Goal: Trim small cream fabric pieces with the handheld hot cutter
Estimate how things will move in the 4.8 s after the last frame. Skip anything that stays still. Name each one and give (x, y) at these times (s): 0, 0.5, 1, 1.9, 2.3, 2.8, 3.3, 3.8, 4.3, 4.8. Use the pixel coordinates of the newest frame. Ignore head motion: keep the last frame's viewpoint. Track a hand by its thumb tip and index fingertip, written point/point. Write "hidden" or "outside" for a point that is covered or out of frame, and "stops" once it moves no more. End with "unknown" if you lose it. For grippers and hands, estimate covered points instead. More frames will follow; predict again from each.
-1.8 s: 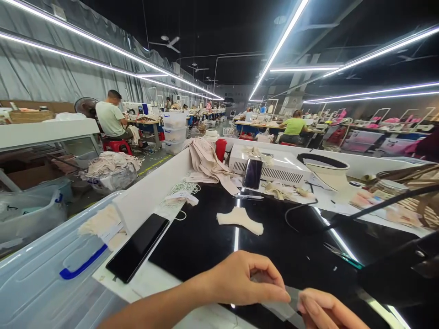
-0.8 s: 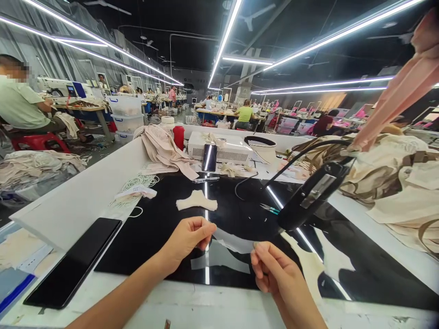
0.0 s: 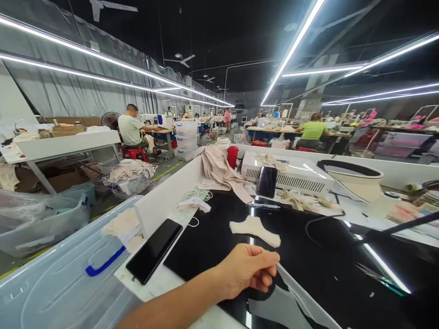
sheer white mesh fabric piece: (304, 298) (313, 306) (308, 293) (317, 301) (314, 302) (295, 326) (313, 328) (314, 320) outside (291, 327)
left hand: (284, 254)/(271, 272) (287, 261)/(278, 272) (286, 265)/(276, 268) (279, 264)/(271, 263) (285, 268)/(273, 265) (298, 315)/(296, 311) (313, 328)/(309, 295) (314, 305)/(293, 298) (317, 318)/(304, 324) (314, 314)/(302, 321)

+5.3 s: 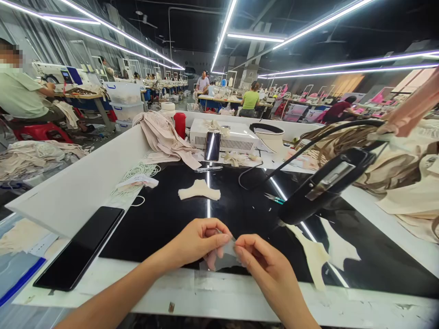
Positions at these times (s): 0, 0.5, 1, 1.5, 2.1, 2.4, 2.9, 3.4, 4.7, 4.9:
sheer white mesh fabric piece: (221, 253) (222, 240) (221, 242) (221, 242) (224, 234) (223, 234) (227, 241) (238, 253) (241, 257) (242, 257)
black handheld hot cutter: (327, 185) (327, 185) (327, 185) (327, 185) (327, 185) (327, 185) (327, 185) (327, 185) (289, 190) (290, 191)
left hand: (233, 237)/(229, 240) (221, 238)/(219, 232) (215, 238)/(211, 244) (214, 240)/(211, 246) (219, 245)/(220, 251) (216, 247)/(219, 252) (219, 242)/(221, 248) (230, 250)/(226, 254) (231, 256)/(230, 260) (233, 257)/(231, 259)
right hand: (236, 244)/(235, 254) (234, 241)/(226, 239) (231, 242)/(225, 239) (230, 241)/(224, 239) (229, 241)/(224, 240) (229, 242)/(223, 239) (237, 242)/(229, 232) (315, 212)/(369, 193) (264, 193)/(277, 179) (264, 196)/(278, 182)

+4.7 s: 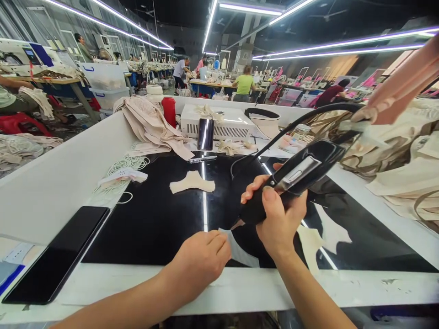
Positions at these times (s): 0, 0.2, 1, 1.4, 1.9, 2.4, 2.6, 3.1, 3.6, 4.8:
sheer white mesh fabric piece: (237, 249) (237, 249) (237, 250) (237, 250) (238, 250) (237, 249) (239, 247) (243, 246) (243, 245) (233, 232)
black handheld hot cutter: (292, 181) (293, 182) (286, 184) (282, 182) (292, 182) (368, 216) (370, 217) (380, 224) (375, 224) (380, 225)
left hand: (227, 249)/(226, 253) (229, 250)/(226, 251) (224, 247)/(226, 248) (226, 249)/(227, 249) (232, 255)/(229, 250) (234, 261)/(234, 249) (234, 260)/(234, 247) (246, 274)/(249, 260) (253, 276)/(254, 259) (256, 253)/(255, 251)
right hand: (262, 185)/(276, 169) (262, 189)/(277, 172) (256, 190)/(272, 174) (253, 189)/(267, 175) (261, 189)/(274, 176) (318, 221)/(329, 198) (316, 222)/(330, 199) (320, 225)/(334, 209) (313, 224)/(332, 206) (319, 225)/(334, 209)

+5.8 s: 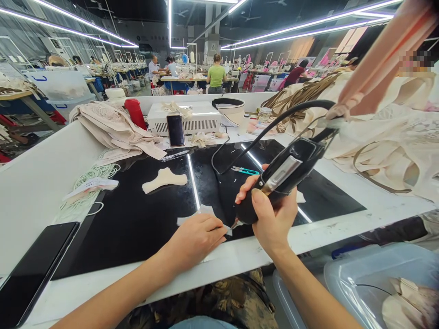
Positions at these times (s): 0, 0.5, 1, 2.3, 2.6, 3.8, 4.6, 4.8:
sheer white mesh fabric piece: (206, 215) (206, 215) (206, 215) (205, 220) (199, 223) (194, 226) (208, 229) (209, 226)
black handheld hot cutter: (280, 178) (279, 177) (280, 179) (244, 173) (209, 168) (202, 173) (235, 166) (236, 166)
left hand: (226, 236)/(227, 233) (228, 237)/(230, 234) (227, 236)/(229, 233) (182, 229)/(184, 224) (183, 227)/(183, 227) (171, 223)/(183, 221) (197, 237)/(208, 227) (199, 236)/(210, 220)
right hand: (249, 189)/(262, 179) (248, 188)/(262, 182) (249, 188)/(262, 181) (219, 183)/(231, 165) (187, 179)/(201, 162) (180, 185)/(193, 169) (206, 179)/(225, 160) (208, 178)/(226, 161)

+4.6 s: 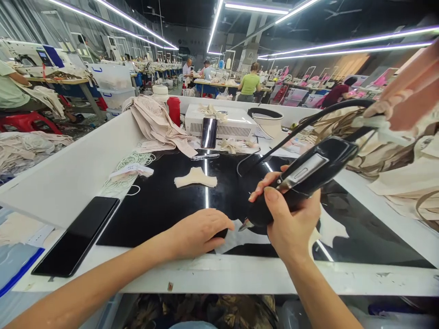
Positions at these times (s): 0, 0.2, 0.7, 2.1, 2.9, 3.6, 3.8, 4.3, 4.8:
sheer white mesh fabric piece: (237, 236) (238, 234) (234, 230) (226, 235) (224, 219) (225, 224) stops
black handheld hot cutter: (300, 180) (300, 180) (288, 179) (282, 193) (307, 185) (299, 181) (298, 181) (301, 188) (305, 201)
left hand: (224, 241)/(237, 234) (225, 241)/(239, 228) (222, 249)/(235, 223) (224, 255)/(235, 220) (206, 206)/(211, 209) (227, 254)/(235, 226) (227, 255)/(236, 227) (227, 255)/(238, 229) (226, 259)/(239, 227)
right hand: (262, 186)/(284, 172) (263, 186)/(283, 173) (256, 183)/(273, 170) (249, 200)/(261, 185) (274, 188)/(291, 175) (264, 185)/(282, 174) (263, 186)/(282, 175) (264, 191)/(280, 179) (265, 204)/(278, 188)

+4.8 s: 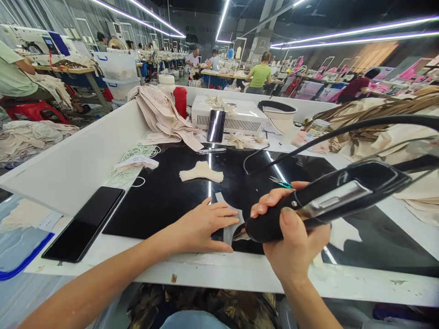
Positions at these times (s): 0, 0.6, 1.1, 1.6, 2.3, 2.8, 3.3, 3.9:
sheer white mesh fabric piece: (232, 221) (238, 220) (240, 219) (237, 219) (237, 223) (235, 226) stops
black handheld hot cutter: (326, 201) (343, 197) (339, 187) (323, 185) (324, 196) (317, 204) (349, 188) (328, 185)
left hand: (230, 255)/(244, 224) (228, 233)/(233, 220) (230, 234)/(235, 232) (230, 235)/(236, 232) (229, 247)/(241, 236) (228, 251)/(237, 238) (235, 248)/(248, 229) (235, 249)/(248, 229)
right hand: (279, 203)/(294, 186) (295, 197)/(317, 185) (295, 188)/(317, 176) (280, 187)/(302, 176) (277, 197)/(295, 184) (272, 207)/(290, 190) (303, 186)/(326, 177) (292, 184)/(312, 174)

